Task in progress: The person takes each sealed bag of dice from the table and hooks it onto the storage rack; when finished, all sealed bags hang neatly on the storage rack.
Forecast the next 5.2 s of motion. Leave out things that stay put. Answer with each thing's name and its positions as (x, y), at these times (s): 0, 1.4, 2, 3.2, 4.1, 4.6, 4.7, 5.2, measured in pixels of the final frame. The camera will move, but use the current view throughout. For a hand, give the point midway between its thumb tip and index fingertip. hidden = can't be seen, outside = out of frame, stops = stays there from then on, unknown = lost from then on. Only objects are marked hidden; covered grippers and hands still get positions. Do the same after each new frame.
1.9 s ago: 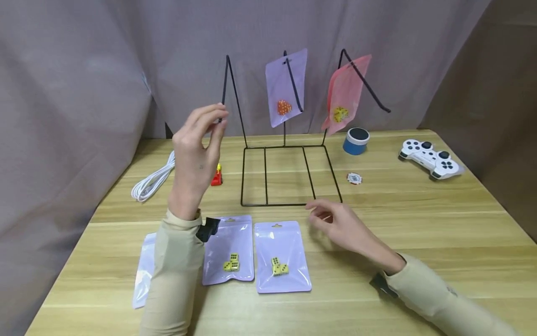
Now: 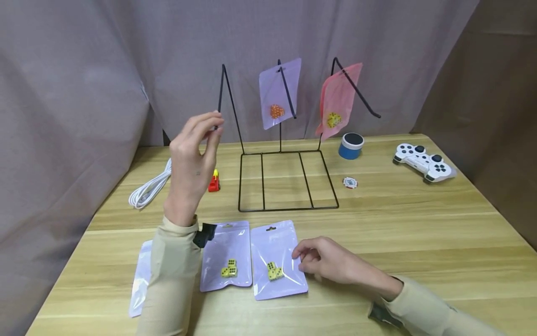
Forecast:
purple sealed bag with yellow dice: (278, 259) (284, 257) (281, 244) (280, 202) (292, 171) (293, 159) stops
right hand: (306, 263) (308, 259) (305, 250) (312, 215) (324, 189) (324, 177) stops

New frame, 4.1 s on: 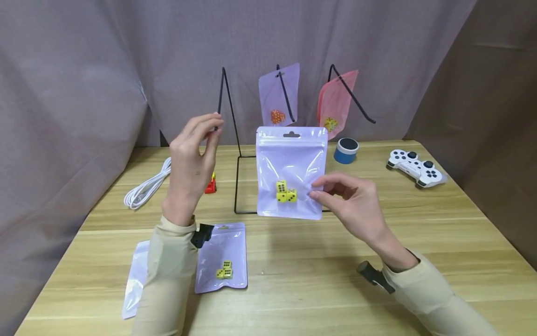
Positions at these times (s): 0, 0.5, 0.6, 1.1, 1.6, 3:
purple sealed bag with yellow dice: (290, 173) (291, 162) (291, 162) (290, 161) (286, 147) (280, 116)
right hand: (321, 191) (321, 179) (321, 179) (321, 178) (313, 163) (304, 128)

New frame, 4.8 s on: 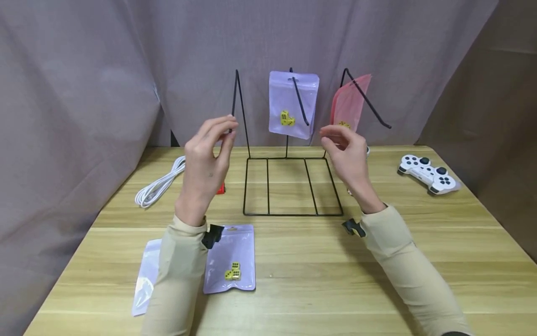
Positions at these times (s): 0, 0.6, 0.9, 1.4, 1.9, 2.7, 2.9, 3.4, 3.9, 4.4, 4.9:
purple sealed bag with orange dice: (154, 276) (154, 276) (154, 276) (154, 276) (154, 276) (154, 276) (154, 276) (176, 268) (174, 267) (173, 260) (176, 250)
left hand: (246, 128) (245, 126) (244, 126) (243, 125) (226, 122) (190, 212) (181, 230) (167, 269) (163, 271) (160, 269) (158, 259)
right hand: (331, 134) (387, 122) stops

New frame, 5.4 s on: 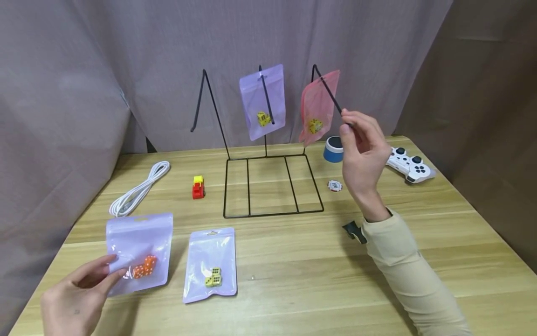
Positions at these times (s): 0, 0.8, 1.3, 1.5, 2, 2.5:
purple sealed bag with orange dice: (139, 254) (171, 210) (178, 187) (185, 178) (192, 164) (198, 156)
left hand: (131, 262) (160, 224) (169, 204) (176, 197) (188, 182) (193, 174)

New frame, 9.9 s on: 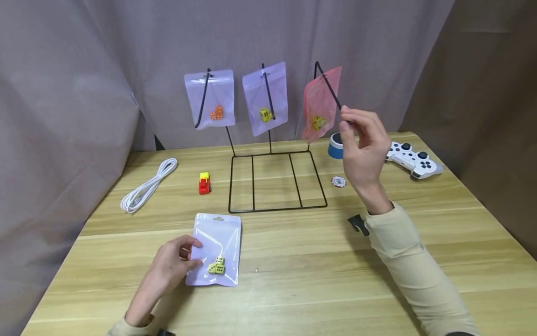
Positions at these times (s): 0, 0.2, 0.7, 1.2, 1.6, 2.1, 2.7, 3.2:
purple sealed bag with yellow dice: (215, 250) (214, 240) (213, 196) (211, 172) (204, 161) (203, 158) (204, 151) (204, 141)
left hand: (212, 254) (211, 245) (207, 209) (206, 187) (200, 178) (199, 174) (200, 164) (203, 154)

